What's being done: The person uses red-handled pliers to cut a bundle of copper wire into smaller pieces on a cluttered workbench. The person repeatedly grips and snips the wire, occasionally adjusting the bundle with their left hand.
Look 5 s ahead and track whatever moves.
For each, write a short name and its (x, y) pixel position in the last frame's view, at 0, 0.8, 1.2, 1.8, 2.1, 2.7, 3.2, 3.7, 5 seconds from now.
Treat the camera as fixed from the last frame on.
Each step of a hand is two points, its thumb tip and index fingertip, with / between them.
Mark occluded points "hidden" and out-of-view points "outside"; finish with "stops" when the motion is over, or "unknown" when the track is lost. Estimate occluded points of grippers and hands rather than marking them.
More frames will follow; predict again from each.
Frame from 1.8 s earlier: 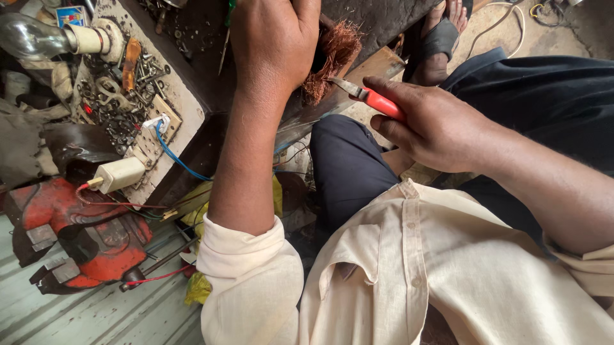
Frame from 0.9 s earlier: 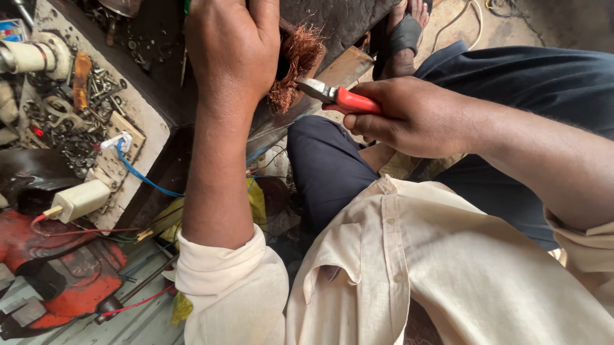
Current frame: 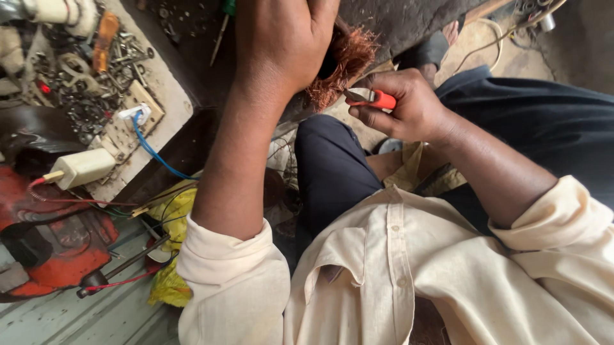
red-handled cutting pliers: (376, 99) (391, 123) (402, 122) (379, 96) (386, 93) (386, 92) (377, 95) (376, 98) (396, 106)
copper wire bundle on motor core: (338, 59) (326, 42) (334, 39) (346, 36) (349, 36) (348, 38) (349, 44) (340, 55) (345, 43)
left hand: outside/(315, 2) outside outside outside outside outside outside outside outside
right hand: (357, 115)/(360, 105) (389, 137)/(382, 122) (402, 153)/(389, 133) (387, 134)/(377, 111) (395, 126)/(391, 113) (388, 116)/(385, 105) (369, 125)/(366, 111) (363, 127)/(362, 111) (392, 127)/(394, 120)

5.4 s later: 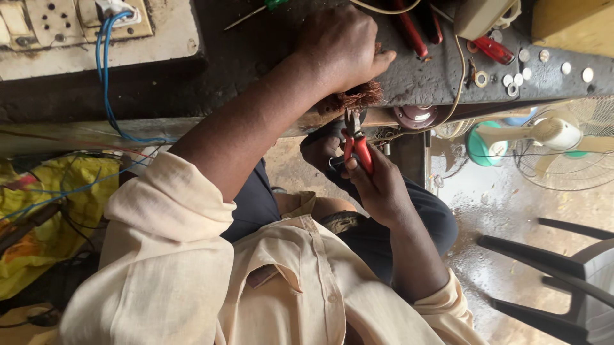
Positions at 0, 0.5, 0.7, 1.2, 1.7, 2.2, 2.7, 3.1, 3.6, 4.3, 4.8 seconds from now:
red-handled cutting pliers: (356, 143) (358, 140) (360, 140) (367, 138) (363, 139) (354, 137) (347, 131) (347, 137) (356, 144) stops
copper wire bundle on motor core: (350, 90) (353, 90) (353, 91) (355, 91) (355, 90) (349, 91) (343, 91) (346, 88) (351, 94) (353, 99) (357, 104)
right hand: (349, 161)/(348, 147) (353, 156)/(350, 151) (357, 158)/(355, 153) (371, 151)/(366, 154) (361, 147)/(351, 148) (337, 155)/(335, 147) (327, 142)/(328, 131) (339, 146)/(333, 133) (350, 159)/(349, 157) (354, 158)/(354, 158) (362, 161)/(355, 156)

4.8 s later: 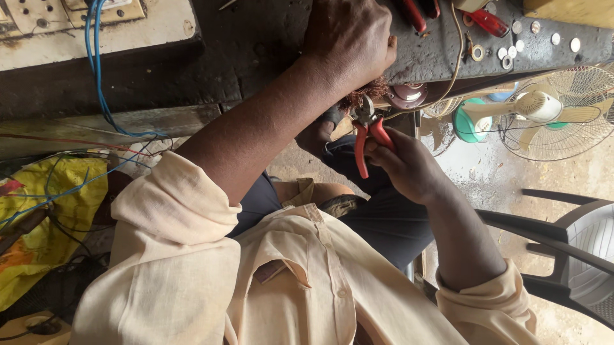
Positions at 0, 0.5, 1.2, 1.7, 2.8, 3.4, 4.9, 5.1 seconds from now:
red-handled cutting pliers: (369, 130) (367, 132) (368, 135) (367, 138) (359, 138) (357, 139) (341, 130) (354, 120)
copper wire bundle on motor core: (364, 89) (359, 92) (359, 94) (350, 99) (344, 92) (343, 93) (344, 87) (350, 70)
left hand: (393, 33)/(368, 32) (387, 34)/(376, 28) (391, 42)/(394, 24) (389, 52)/(371, 44) (383, 52)/(358, 49) (382, 51)/(359, 54) (378, 43)/(354, 42) (386, 30)/(360, 29)
right hand: (372, 148)/(364, 143) (365, 150)/(360, 138) (365, 153)/(355, 146) (365, 159)/(356, 155) (357, 155)/(345, 153) (352, 154)/(345, 156) (326, 139)/(328, 127) (340, 137)/(340, 122)

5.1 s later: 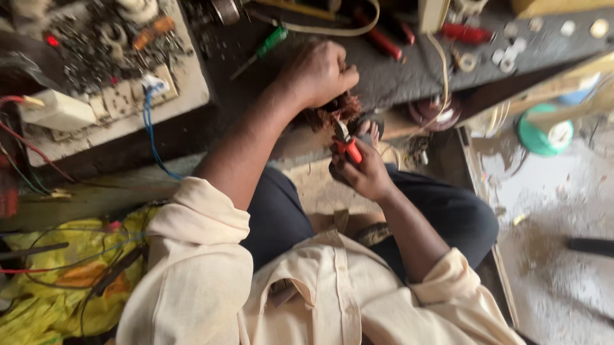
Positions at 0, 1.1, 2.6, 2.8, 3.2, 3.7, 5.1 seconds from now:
red-handled cutting pliers: (347, 145) (350, 178) (349, 154) (347, 150) (350, 148) (357, 141) (354, 146)
right hand: (337, 161)/(336, 148) (347, 196)/(343, 178) (345, 167)/(351, 140) (342, 164)/(347, 137) (343, 163)/(350, 136) (349, 157)/(347, 140) (345, 159)/(342, 152)

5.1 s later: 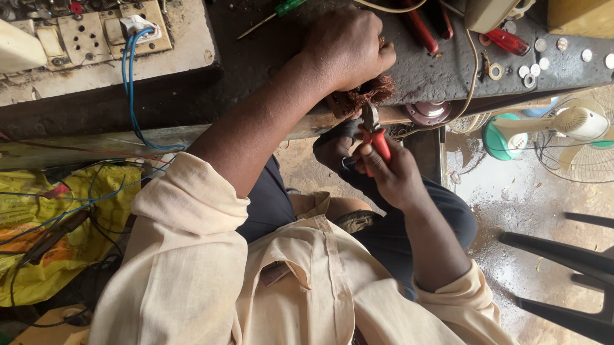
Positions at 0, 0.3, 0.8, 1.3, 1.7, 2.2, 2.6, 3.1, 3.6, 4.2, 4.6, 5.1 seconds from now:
red-handled cutting pliers: (375, 135) (363, 136) (362, 133) (351, 129) (362, 143) (387, 164) (390, 103) (400, 98) (409, 86) (398, 87) (402, 81) (417, 71)
copper wire bundle on motor core: (360, 90) (355, 90) (355, 92) (355, 90) (356, 89) (357, 81) (363, 83) (366, 75) (364, 75) (366, 72) (369, 69) (367, 57)
left hand: (388, 44)/(362, 42) (385, 48)/(360, 53) (387, 55)/(364, 57) unknown
right hand: (364, 149)/(359, 139) (348, 151)/(346, 146) (346, 149)/(346, 136) (328, 143)/(331, 132) (360, 165)/(341, 155) (362, 168)/(376, 145) (366, 106)/(404, 80) (378, 96)/(400, 76) (377, 97)/(396, 69) (374, 96)/(390, 73) (377, 88)/(396, 67) (384, 80)/(403, 56)

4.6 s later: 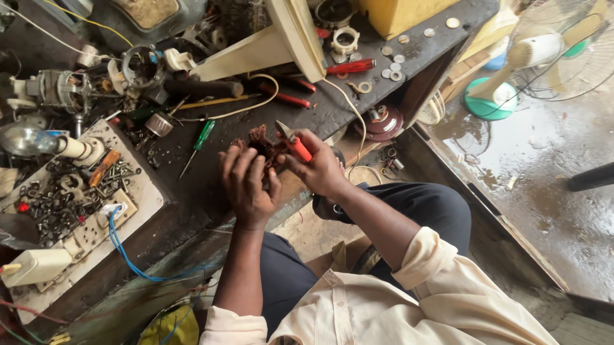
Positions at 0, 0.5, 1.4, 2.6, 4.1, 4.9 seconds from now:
red-handled cutting pliers: (296, 144) (301, 132) (301, 133) (332, 201) (302, 176) (306, 176)
right hand: (281, 159)/(285, 138) (284, 150)/(287, 129) (284, 155)/(288, 130) (328, 220)/(322, 209) (303, 193)/(309, 187) (305, 194)/(303, 189)

